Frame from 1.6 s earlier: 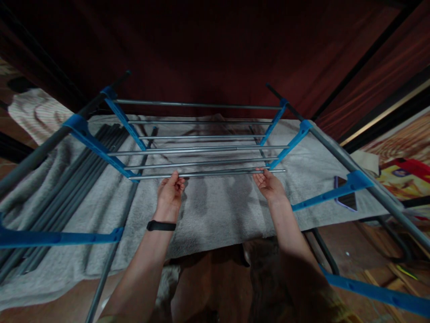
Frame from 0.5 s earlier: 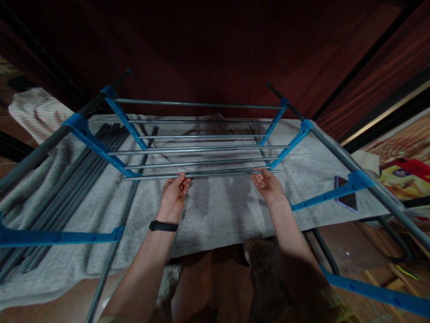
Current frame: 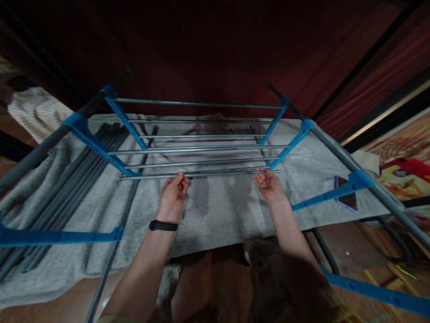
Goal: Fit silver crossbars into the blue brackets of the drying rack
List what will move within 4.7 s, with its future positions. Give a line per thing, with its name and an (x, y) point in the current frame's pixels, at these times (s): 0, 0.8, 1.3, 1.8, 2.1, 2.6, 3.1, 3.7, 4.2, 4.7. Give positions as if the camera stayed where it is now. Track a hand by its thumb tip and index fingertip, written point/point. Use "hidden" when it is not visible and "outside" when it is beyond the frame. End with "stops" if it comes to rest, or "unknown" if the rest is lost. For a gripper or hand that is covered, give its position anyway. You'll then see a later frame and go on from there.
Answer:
silver crossbar rod: (202, 174) (201, 174) (200, 175) (200, 175) (199, 175) (198, 175) (196, 174) (193, 174) stops

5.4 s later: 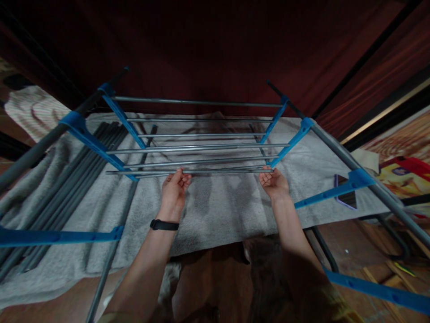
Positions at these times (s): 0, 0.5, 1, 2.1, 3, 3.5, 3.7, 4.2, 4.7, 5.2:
left hand: (182, 168)/(183, 171) (170, 167)/(177, 170) (166, 169)/(174, 170) (179, 168)/(175, 173) (178, 164)/(175, 168) (179, 163)/(176, 166) (180, 163)/(179, 165) (178, 164)/(177, 159) (176, 162)/(177, 163) (182, 163)/(181, 166)
right hand: (272, 170)/(272, 169) (274, 170)/(273, 170) (274, 171)/(275, 171) (274, 171)/(274, 170) (269, 170)/(269, 169) (265, 170)/(265, 169) stops

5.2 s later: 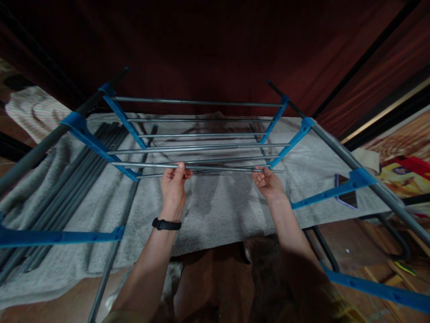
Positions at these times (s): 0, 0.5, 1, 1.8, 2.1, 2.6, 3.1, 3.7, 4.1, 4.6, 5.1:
silver crossbar rod: (201, 168) (209, 169) (213, 168) (216, 169) (220, 169) (224, 169) (225, 171) (226, 172) (225, 171) (225, 170) (231, 170)
left hand: (182, 163)/(182, 166) (166, 162)/(174, 162) (159, 162)/(169, 163) (167, 162)/(172, 173) (165, 162)/(173, 166) (150, 164)/(163, 165) (155, 164)/(166, 168) (156, 168)/(163, 173) (148, 169)/(152, 170) (154, 169)/(158, 170) (163, 167)/(167, 169)
right hand: (263, 170)/(264, 168) (267, 169)/(268, 168) (268, 169)/(268, 168) (263, 170)/(265, 168) (265, 169)/(266, 168) (267, 168)/(268, 168) (260, 170)/(263, 169) (253, 170)/(256, 169) stops

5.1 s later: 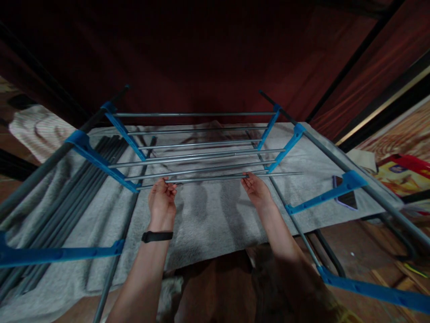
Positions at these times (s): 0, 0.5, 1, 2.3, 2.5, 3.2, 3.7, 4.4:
left hand: (162, 178)/(167, 180) (168, 179)/(170, 179) (170, 178)/(172, 180) (175, 175)/(177, 182) (176, 175)/(178, 183) (187, 176)/(187, 177) (191, 176)/(189, 184) (200, 181)/(198, 182)
right hand: (249, 175)/(251, 175) (249, 175)/(251, 174) (248, 175)/(251, 175) (247, 175)/(250, 175) (247, 175)/(249, 175) (250, 175)/(252, 174) (246, 175)/(249, 175) (240, 176)/(244, 175)

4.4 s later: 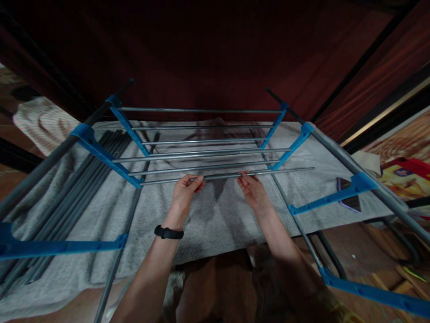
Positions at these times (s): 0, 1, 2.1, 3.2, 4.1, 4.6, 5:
silver crossbar rod: (239, 174) (224, 175) (182, 172) (243, 107) (202, 182) (203, 184) (206, 184)
left hand: (204, 178)/(202, 179) (197, 176)/(195, 174) (213, 179)/(212, 173) (196, 174)/(199, 160) (202, 187)/(209, 179) (206, 188)/(214, 181) (209, 189)/(216, 182)
right hand: (244, 175)/(248, 174) (261, 174)/(263, 174) (251, 178)/(254, 178) (245, 181)/(245, 179) (253, 185)/(255, 177) (259, 180)/(261, 177) (266, 179)/(266, 176)

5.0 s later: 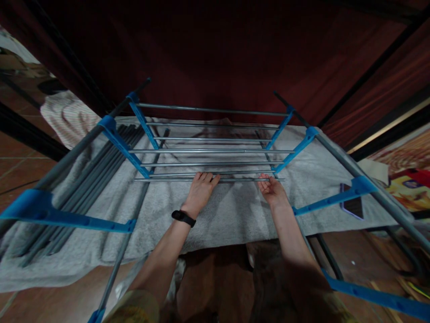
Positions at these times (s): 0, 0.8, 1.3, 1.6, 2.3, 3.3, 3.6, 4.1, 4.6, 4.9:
silver crossbar rod: (211, 179) (217, 180) (211, 181) (211, 180) (212, 181) (217, 180) (220, 180) (228, 176) stops
left hand: (213, 184)/(220, 178) (209, 184)/(217, 177) (204, 184)/(209, 181) (204, 184)/(208, 181) (205, 183)/(207, 181) (202, 184)/(202, 182) (205, 183)/(206, 181) (197, 180)/(199, 177) (177, 176)/(175, 175) (174, 175)/(172, 170)
right hand: (269, 179)/(269, 176) (274, 178)/(275, 176) (276, 177)/(278, 174) (280, 177)/(280, 175) (281, 175)/(280, 174) (277, 174)/(278, 175) (268, 175)/(270, 175) (269, 176)/(271, 175) stops

